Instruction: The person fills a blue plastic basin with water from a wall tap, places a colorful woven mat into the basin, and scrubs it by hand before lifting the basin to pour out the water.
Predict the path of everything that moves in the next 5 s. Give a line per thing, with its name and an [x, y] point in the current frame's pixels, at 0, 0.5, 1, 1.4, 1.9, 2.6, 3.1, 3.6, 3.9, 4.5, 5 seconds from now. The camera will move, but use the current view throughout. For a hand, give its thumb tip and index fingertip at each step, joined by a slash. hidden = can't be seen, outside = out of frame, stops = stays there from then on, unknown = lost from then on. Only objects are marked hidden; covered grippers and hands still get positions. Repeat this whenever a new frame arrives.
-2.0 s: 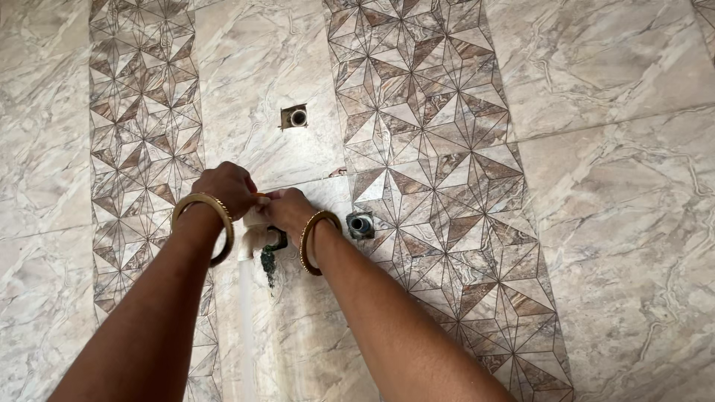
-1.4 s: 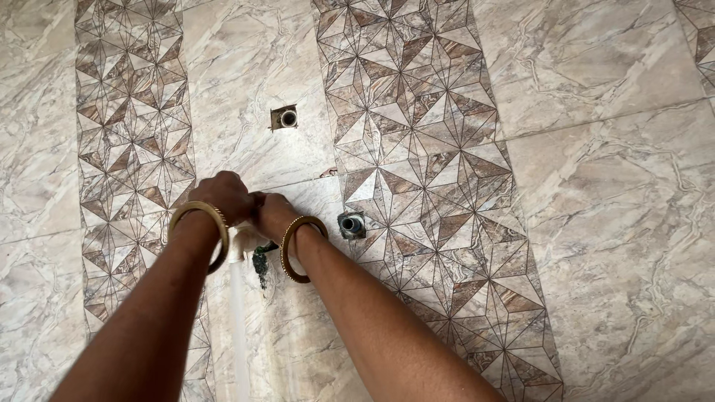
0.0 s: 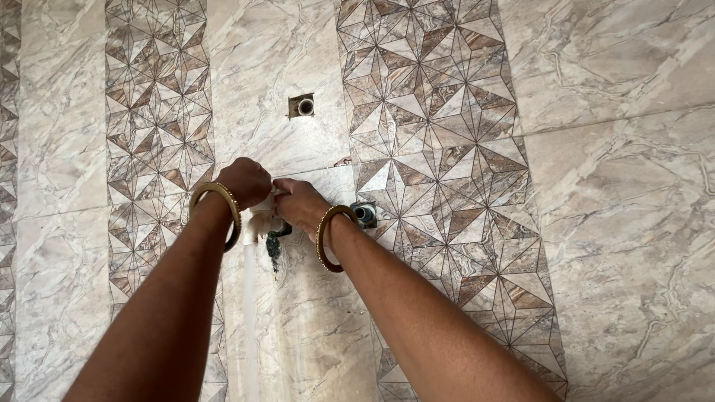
left hand: [269, 186]/[269, 185] [272, 192]/[262, 184] [277, 202]/[261, 190] [280, 203]/[264, 188] [270, 192]/[261, 187] [255, 224]/[263, 196] [239, 283]/[254, 262] outside outside outside outside
right hand: [275, 204]/[270, 186] [276, 203]/[270, 191] [270, 209]/[265, 189] [270, 224]/[269, 193] [273, 214]/[263, 194] [273, 242]/[272, 214] [273, 321]/[262, 267] outside outside outside outside

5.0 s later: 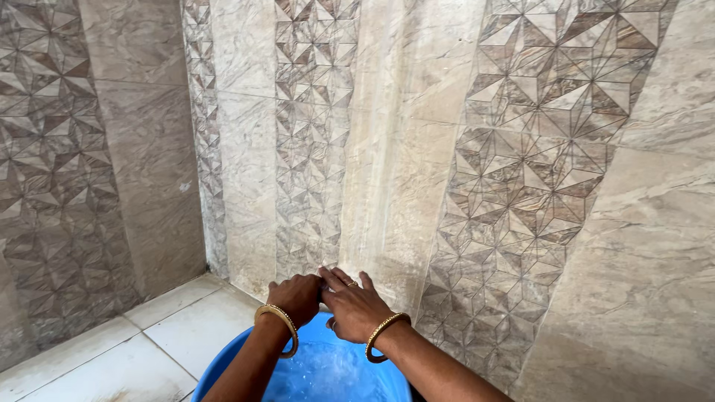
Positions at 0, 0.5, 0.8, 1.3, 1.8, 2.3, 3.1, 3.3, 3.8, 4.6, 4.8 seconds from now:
left hand: [314, 298]/[318, 291] [307, 302]/[325, 285] [297, 313]/[310, 298] [249, 364]/[256, 347] outside outside outside/[23, 389] [12, 384]/[23, 368] [16, 364]/outside outside outside
right hand: [333, 326]/[324, 296] [333, 328]/[318, 300] [324, 338]/[308, 312] [266, 389]/[250, 361] outside outside outside outside outside outside outside

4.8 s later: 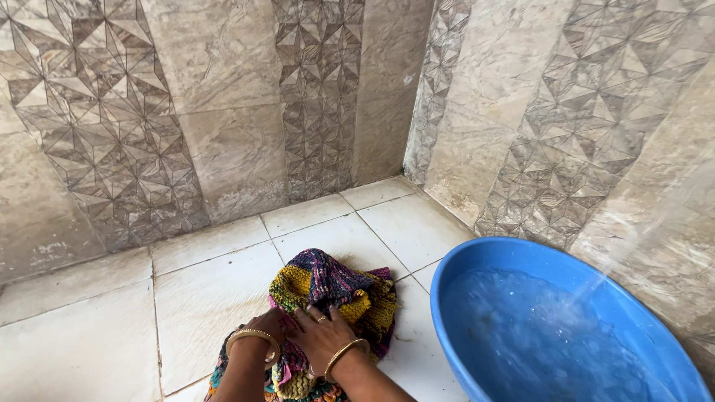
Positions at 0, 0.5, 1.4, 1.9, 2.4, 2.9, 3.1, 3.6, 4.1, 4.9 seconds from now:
yellow and purple knitted mat: [332, 307] [330, 306] [335, 301] [336, 320] [377, 303] stops
multicolored looped woven mat: [274, 389] [273, 380] [293, 369] [250, 326] [330, 301] [321, 322] [313, 322] [299, 329] [297, 336] [299, 348]
left hand: [273, 337]/[281, 317] [278, 346]/[269, 321] [264, 324]/[260, 330] [248, 238]/[239, 248] [290, 206]/[287, 215] [284, 275]/[271, 279] [277, 279]/[253, 277] [269, 296]/[270, 272] [271, 306]/[276, 270] [295, 340]/[261, 268]
right hand: [312, 375]/[288, 329] [316, 323]/[314, 324] [318, 313]/[309, 314] [313, 338]/[319, 292] [343, 263]/[342, 269] [325, 379]/[347, 338] [327, 375]/[350, 334] [299, 349]/[324, 323] [321, 317]/[360, 289] [314, 273]/[323, 275]

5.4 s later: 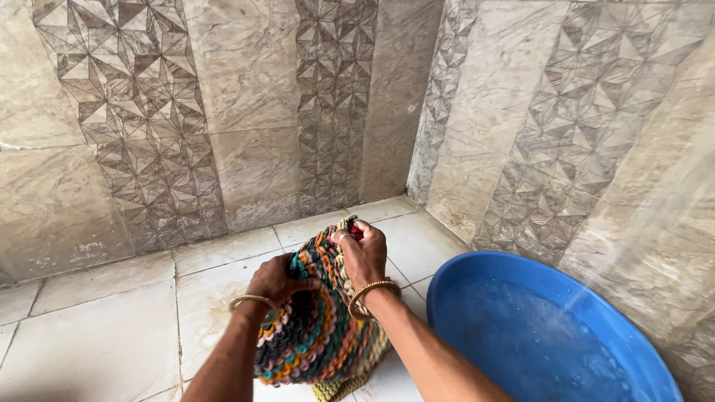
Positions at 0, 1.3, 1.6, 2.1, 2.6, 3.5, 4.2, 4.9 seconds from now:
multicolored looped woven mat: [318, 318] [405, 250] [433, 233] [528, 246] [534, 306] [506, 336] [496, 335] [506, 357]
left hand: [321, 289]/[303, 264] [428, 170]/[416, 153] [482, 148]/[468, 130] [603, 180]/[585, 161] [580, 257]/[575, 236] [502, 311]/[488, 267] [489, 331]/[491, 308] [499, 380]/[494, 356]
right hand: [338, 234]/[342, 243] [386, 246]/[401, 207] [421, 216]/[435, 190] [501, 227]/[515, 211] [519, 280]/[534, 266] [533, 317]/[549, 320] [506, 359]/[508, 359] [542, 381]/[543, 381]

